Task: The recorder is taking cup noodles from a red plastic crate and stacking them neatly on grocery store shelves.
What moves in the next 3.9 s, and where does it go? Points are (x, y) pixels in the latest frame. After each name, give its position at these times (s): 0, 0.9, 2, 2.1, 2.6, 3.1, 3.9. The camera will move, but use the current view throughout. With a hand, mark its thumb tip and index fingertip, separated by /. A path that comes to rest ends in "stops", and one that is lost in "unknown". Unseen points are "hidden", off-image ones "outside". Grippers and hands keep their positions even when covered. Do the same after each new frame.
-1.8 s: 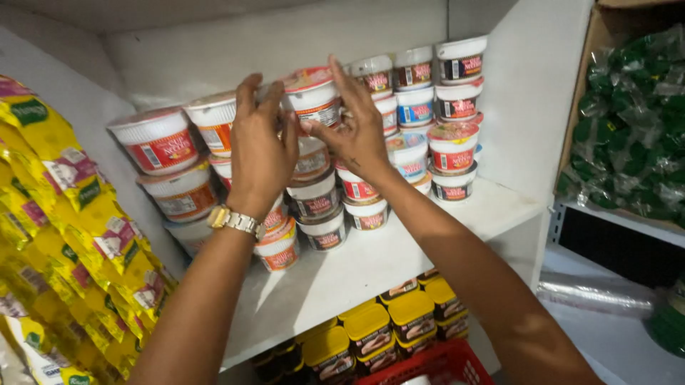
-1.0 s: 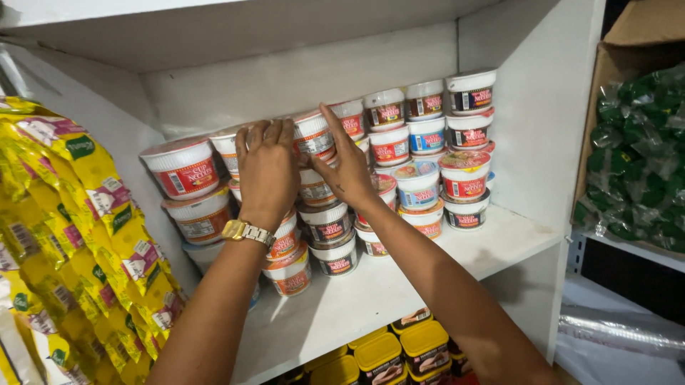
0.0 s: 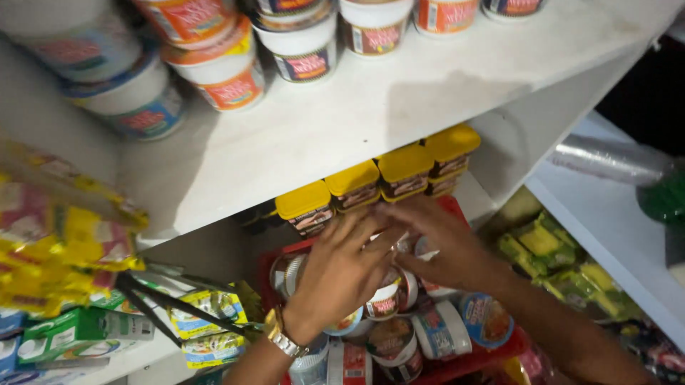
red-label noodle cup: hidden (440, 250) (435, 245) (442, 250) (504, 76) outside outside
left hand: (386, 262)/(403, 227) (446, 284)/(427, 226) (411, 263)/(410, 229) (442, 275)/(421, 224) (480, 132)/(456, 14) outside outside
right hand: (395, 259)/(382, 208) (441, 281)/(459, 259) (430, 276)/(464, 240) (433, 280)/(473, 233) (455, 134)/(582, 47) outside outside

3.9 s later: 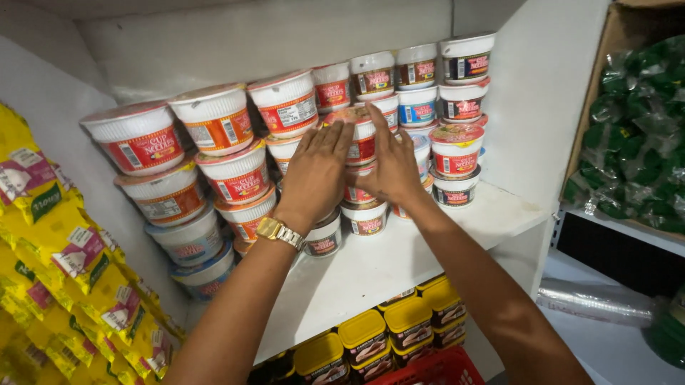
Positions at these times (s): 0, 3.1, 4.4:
left hand: (339, 165)/(347, 122) (401, 313)/(384, 271) outside
right hand: (343, 180)/(373, 103) (390, 318)/(385, 291) outside

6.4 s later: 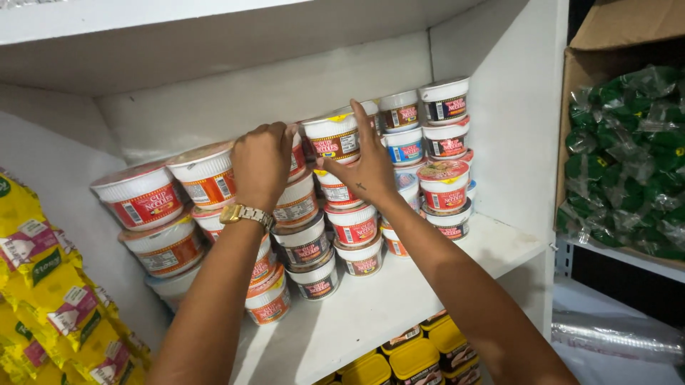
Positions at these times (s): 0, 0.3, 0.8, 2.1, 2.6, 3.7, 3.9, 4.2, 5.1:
brown noodle cup with yellow lid: (333, 137) (333, 139) (334, 166) stops
blue-label noodle cup: hidden hidden hidden outside outside (451, 269) (424, 199) (399, 176) (396, 193)
left hand: (295, 128)/(284, 137) (291, 139)/(287, 129) (320, 180)/(310, 145) outside outside (447, 318)/(398, 267) (417, 245)/(390, 203) (393, 224)/(394, 213) (390, 248)/(397, 228)
right hand: (317, 163)/(355, 98) (317, 166)/(360, 101) (330, 177)/(363, 131) outside outside (432, 308)/(485, 250) (409, 222)/(444, 173) (383, 191)/(416, 148) (387, 208)/(422, 158)

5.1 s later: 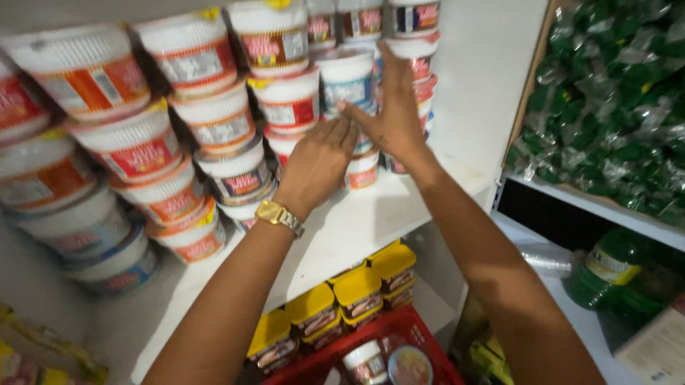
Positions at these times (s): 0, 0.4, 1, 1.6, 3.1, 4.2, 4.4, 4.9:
blue-label noodle cup: outside outside outside outside (349, 18) hidden hidden hidden
left hand: (342, 151)/(350, 128) (402, 271)/(410, 246) outside outside (360, 122)/(342, 63) (345, 271)/(334, 214) outside/(315, 357) outside
right hand: (340, 106)/(383, 43) (408, 224)/(419, 206) outside outside (330, 40)/outside (351, 179)/(364, 157) (326, 329)/(328, 324) outside

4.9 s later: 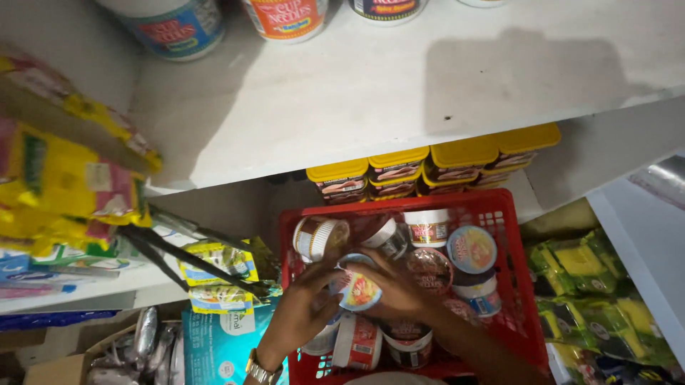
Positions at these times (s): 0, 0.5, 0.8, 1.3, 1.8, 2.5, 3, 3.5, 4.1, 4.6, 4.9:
pale blue noodle cup: (358, 283) (362, 280) (371, 261) (382, 264) (379, 272) (564, 203) hidden outside outside stops
pale blue noodle cup: (472, 250) (472, 250) (472, 250) (472, 250) (472, 250) (472, 250) (472, 250) (472, 250) (472, 250) (475, 268) (467, 258)
left hand: (339, 302)/(344, 273) (360, 308)/(331, 254) (387, 293)/(346, 238) (364, 261)/(366, 253) (369, 264)/(369, 257) (528, 234)/(516, 137) outside outside outside (466, 287)/(480, 275) (442, 291)/(462, 279)
right hand: (358, 312)/(347, 265) (373, 272)/(366, 253) (400, 251)/(385, 250) (409, 257)/(396, 236) (406, 255)/(393, 243) (509, 234)/(576, 151) unknown

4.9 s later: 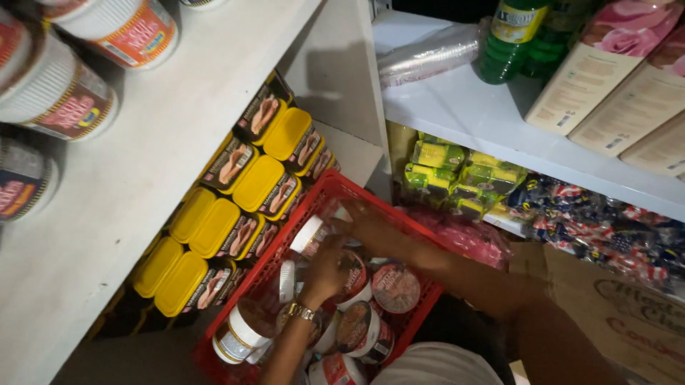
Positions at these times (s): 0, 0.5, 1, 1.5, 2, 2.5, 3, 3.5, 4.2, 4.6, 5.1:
pale blue noodle cup: (345, 217) (346, 224) (339, 182) outside hidden hidden hidden hidden hidden hidden hidden
brown noodle cup with yellow lid: (243, 332) (243, 332) (243, 332) (243, 332) (243, 332) (243, 332) (243, 332) (243, 332) (249, 334) (281, 322) (268, 337)
left hand: (346, 262)/(349, 238) (363, 252)/(325, 208) (342, 207)/(282, 143) outside outside outside outside (280, 306)/(213, 231) (272, 340)/(212, 333) (290, 344)/(256, 322) (279, 350)/(233, 334)
right hand: (350, 250)/(326, 223) (345, 241)/(330, 196) (369, 177)/(327, 105) unknown

